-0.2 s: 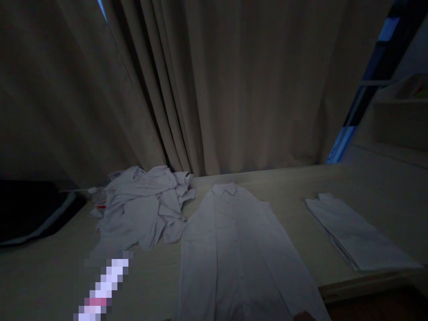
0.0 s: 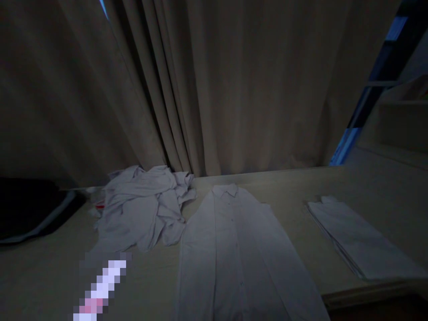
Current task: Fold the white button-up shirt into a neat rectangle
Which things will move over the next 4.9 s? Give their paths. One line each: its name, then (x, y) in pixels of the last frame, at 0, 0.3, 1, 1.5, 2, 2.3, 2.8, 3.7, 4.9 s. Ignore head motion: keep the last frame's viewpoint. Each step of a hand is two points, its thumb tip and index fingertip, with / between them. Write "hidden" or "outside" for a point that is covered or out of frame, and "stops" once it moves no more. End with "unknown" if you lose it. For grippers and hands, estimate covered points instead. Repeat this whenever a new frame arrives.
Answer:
white button-up shirt: (239, 256) (239, 256) (239, 256) (230, 218) (231, 215) (230, 209) (240, 255) (241, 276) (243, 283)

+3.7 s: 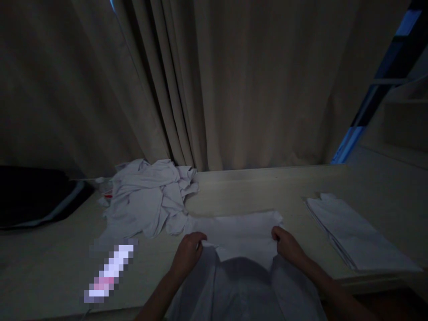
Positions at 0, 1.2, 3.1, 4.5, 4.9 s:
white button-up shirt: (239, 263) (241, 270) (244, 279) (242, 257) (244, 259)
left hand: (199, 245)/(207, 239) (199, 287)/(197, 297) (168, 277)/(169, 281) (183, 224)/(180, 235) (187, 231)/(182, 238)
right hand: (281, 244)/(277, 240) (277, 280)/(278, 285) (315, 290)/(311, 291) (279, 218)/(282, 226) (281, 218)/(283, 225)

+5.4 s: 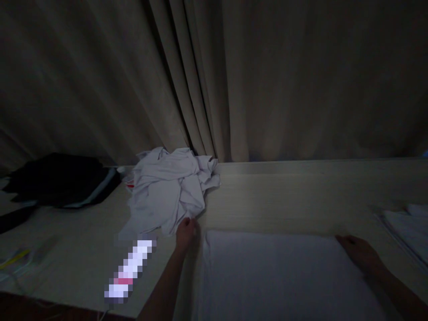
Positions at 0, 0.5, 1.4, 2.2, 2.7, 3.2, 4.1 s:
white button-up shirt: (280, 278) (276, 277) (282, 268) (283, 271) (281, 276) (274, 274) (270, 273)
left hand: (193, 219)/(195, 225) (209, 231)/(207, 238) (212, 231)/(212, 238) (196, 224)/(196, 221) unknown
right hand: (336, 235)/(337, 244) (293, 225)/(294, 227) (211, 232)/(212, 231) (217, 236)/(215, 232) (213, 239)/(213, 237) (338, 227)/(343, 238) (334, 229)/(335, 239)

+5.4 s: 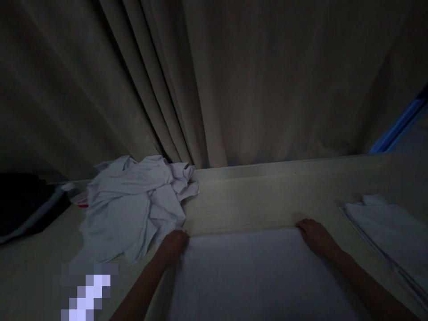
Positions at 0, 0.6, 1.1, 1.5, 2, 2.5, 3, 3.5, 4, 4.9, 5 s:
white button-up shirt: (253, 277) (253, 275) (252, 279) (252, 279) (253, 287) (256, 302) (252, 305) (252, 305) (250, 287) (245, 270) (247, 271)
left hand: (186, 241)/(190, 242) (183, 239)/(184, 238) (168, 267)/(169, 267) unknown
right hand: (303, 229)/(296, 227) (305, 227)/(303, 226) (321, 246)/(324, 245) outside outside outside outside/(287, 291) outside/(285, 290) (230, 299)/(224, 281) (192, 264)/(187, 263) (193, 265)/(187, 264)

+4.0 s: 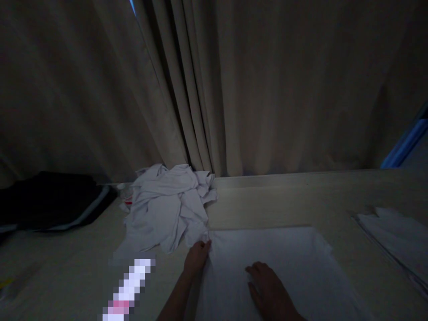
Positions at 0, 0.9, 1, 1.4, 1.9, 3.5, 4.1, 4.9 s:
white button-up shirt: (271, 276) (266, 264) (267, 266) (267, 267) (268, 265) (272, 271) (272, 273) (270, 268)
right hand: (254, 285)/(247, 270) (218, 255)/(213, 255) (219, 256)/(214, 256) (213, 262)/(215, 251) (217, 259)/(215, 255) (216, 297)/(212, 291) (216, 297)/(212, 293) (230, 273)/(229, 268)

